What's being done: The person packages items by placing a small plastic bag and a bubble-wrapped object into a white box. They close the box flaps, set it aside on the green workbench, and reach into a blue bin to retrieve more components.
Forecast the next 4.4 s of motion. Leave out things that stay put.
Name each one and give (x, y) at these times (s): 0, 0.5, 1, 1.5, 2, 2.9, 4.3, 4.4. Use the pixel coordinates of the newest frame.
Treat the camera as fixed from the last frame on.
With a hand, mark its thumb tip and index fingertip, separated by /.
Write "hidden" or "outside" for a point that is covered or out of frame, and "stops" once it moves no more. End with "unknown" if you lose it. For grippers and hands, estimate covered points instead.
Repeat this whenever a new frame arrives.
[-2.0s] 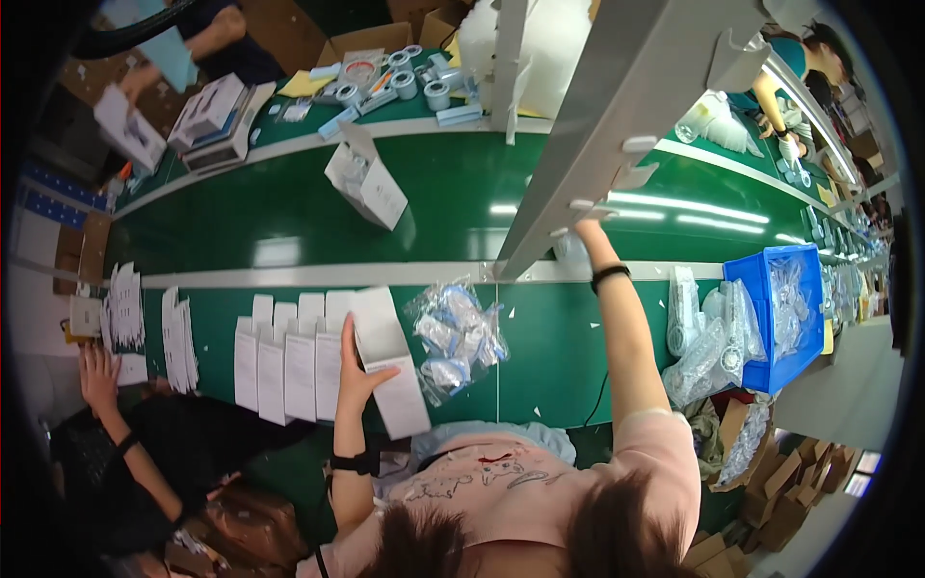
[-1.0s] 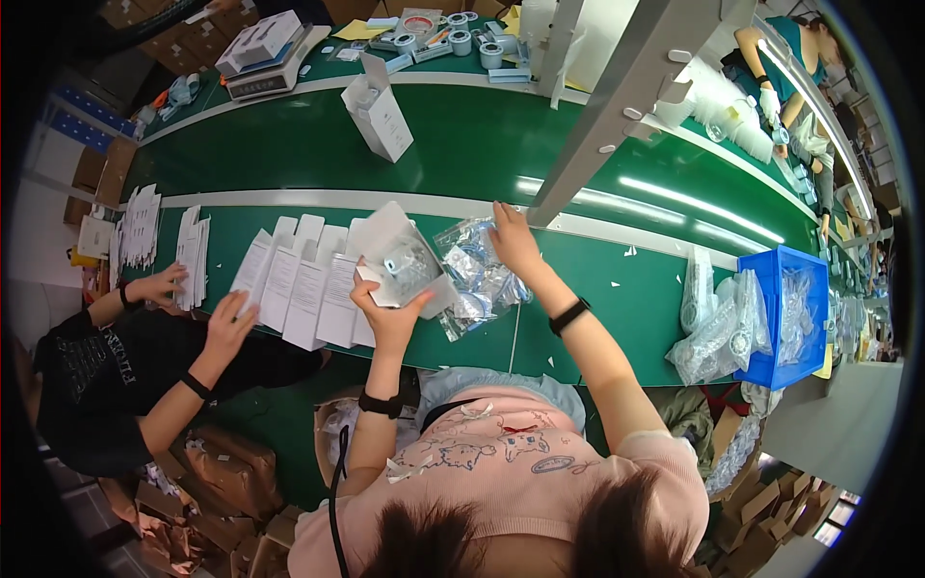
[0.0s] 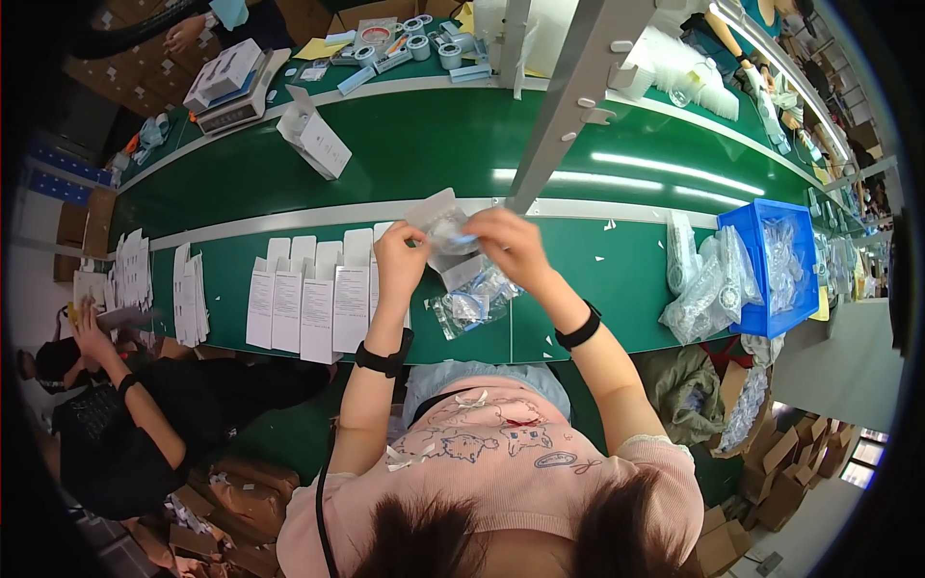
white box: (445, 238) (401, 173) (376, 159) (427, 143) (262, 177) stops
small plastic accessory bag: (454, 237) (404, 174) (373, 154) (425, 137) hidden hidden hidden hidden
small pile of accessory bags: (474, 301) (462, 277) (565, 273) (592, 261) (579, 249) stops
large bunch of accessory bags: (782, 260) (782, 260) (782, 260) (782, 260) (782, 260) (769, 256) (774, 242) (775, 243)
left hand: (430, 243)/(421, 243) (377, 169)/(374, 171) (351, 150)/(350, 153) (401, 134)/(399, 132) (500, 216)/(486, 205) (775, 245)/(764, 229) (779, 240)/(771, 238) (780, 241)/(773, 240)
right hand: (479, 246)/(467, 230) (458, 286)/(466, 253) (534, 281)/(537, 251) (603, 275)/(616, 250) (796, 287)/(802, 286) (778, 271)/(774, 286) (784, 257)/(778, 262) (784, 258)/(778, 263)

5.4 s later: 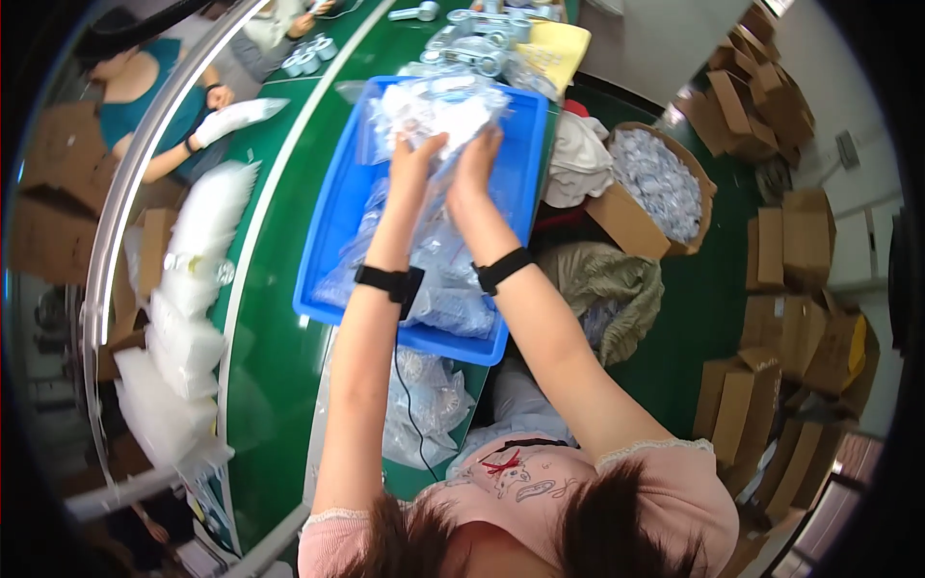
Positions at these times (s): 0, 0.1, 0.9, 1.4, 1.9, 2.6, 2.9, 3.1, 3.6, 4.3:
white box: (339, 553) (339, 553) (339, 553) (339, 553) (339, 553) (339, 553) (339, 553) (339, 553) (343, 553) (335, 573)
large bunch of accessory bags: (438, 116) (438, 114) (305, 267) (303, 509) (350, 496) (350, 513) (356, 500) (364, 500) (374, 486) (322, 575)
left hand: (441, 137)/(418, 119) (448, 136)/(423, 119) (322, 316)/(267, 281) (330, 501)/(302, 491) (362, 491)/(346, 485) (343, 504)/(333, 498) (344, 506)/(332, 502) (342, 493)/(329, 487) (332, 538)/(308, 541) (363, 571)/outside
right hand: (477, 124)/(478, 117) (489, 123)/(484, 116) (371, 246)/(322, 224) (332, 472)/(311, 462) (360, 461)/(348, 439) (328, 462)/(310, 445) (309, 471)/(296, 460) (331, 486)/(328, 477) (340, 437)/(336, 425) (353, 573)/(319, 551)

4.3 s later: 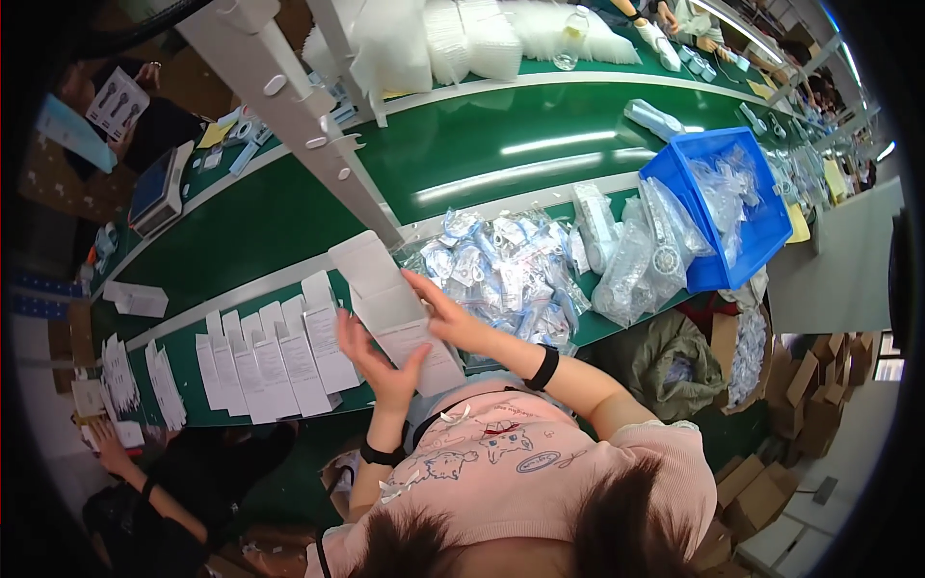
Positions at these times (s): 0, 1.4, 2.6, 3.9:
white box: (393, 311) (428, 326) (401, 305) (413, 182)
bubble-wrapped handheld fan: hidden (395, 271) (405, 300) (430, 178)
left hand: (426, 345)/(357, 320) (451, 334)/(407, 324) (409, 321)/(401, 302) (409, 283)/(401, 256)
right hand: (417, 334)/(406, 271) (407, 285)/(399, 254) (456, 209)/(451, 185) (437, 233)/(440, 157)

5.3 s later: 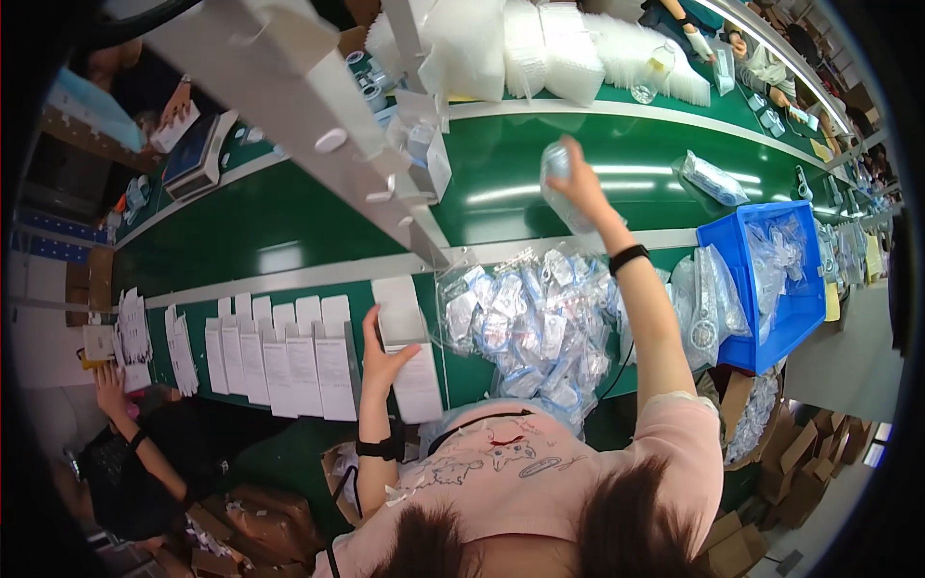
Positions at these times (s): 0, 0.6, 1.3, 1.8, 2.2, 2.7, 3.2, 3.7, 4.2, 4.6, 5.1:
white box: (409, 354) (434, 337) (396, 347) (398, 351) (407, 341) (408, 344) (394, 322) (389, 318) (403, 322) (522, 225) (322, 226)
white box: (337, 368) (337, 368) (337, 368) (337, 368) (337, 368) (337, 368) (337, 368) (337, 368) (337, 368) (361, 353) (420, 363)
bubble-wrapped handheld fan: (567, 188) (472, 313) (394, 355) (396, 355) hidden hidden hidden hidden hidden hidden hidden
small plastic accessory bag: hidden hidden (472, 271) (465, 285) (417, 355) (422, 383) (445, 354) (377, 355) (401, 346) (523, 253) (255, 316)
left hand: (425, 349)/(388, 308) (472, 352)/(418, 338) (415, 361)/(382, 343) (410, 355)/(400, 348) (401, 344)/(394, 339) (407, 340)/(397, 337) (385, 320)/(375, 321) (386, 321)/(377, 323) (390, 323)/(380, 320) (388, 361)/(373, 324) (421, 348)/(388, 316)
right hand: (554, 183)/(565, 150) (460, 304)/(509, 280) (481, 266)/(477, 252) (498, 267)/(492, 259) (422, 340)/(410, 340) (457, 394)/(446, 384) (453, 379)/(446, 371) (395, 336)/(399, 323) (425, 347)/(424, 287) (532, 263)/(544, 182) (486, 204)/(485, 145)

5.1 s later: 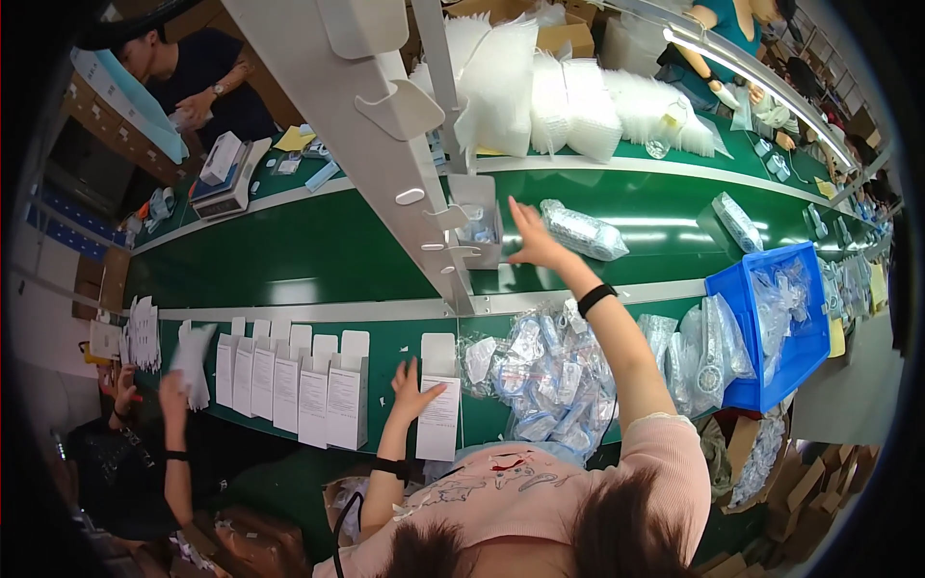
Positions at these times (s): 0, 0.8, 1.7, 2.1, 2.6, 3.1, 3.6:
white box: (438, 402) (441, 372) (420, 373) (422, 357) (415, 361) (400, 349) (405, 354)
bubble-wrapped handheld fan: (584, 231) (478, 319) (429, 377) hidden hidden hidden hidden
small plastic accessory bag: (480, 360) hidden (486, 368) (411, 369) (409, 372) (406, 360) (396, 348)
left hand: (439, 388)/(409, 356) (464, 380)/(425, 362) (429, 388)/(409, 378) (410, 363)/(402, 360) (403, 362)/(395, 360) (384, 347)/(381, 352) (372, 342)/(373, 344)
right hand: (511, 256)/(514, 200) (489, 304)/(530, 274) (485, 354)/(480, 338) (458, 369)/(430, 361) (431, 383)/(416, 377) (403, 396)/(407, 371) (656, 431)/(666, 427)

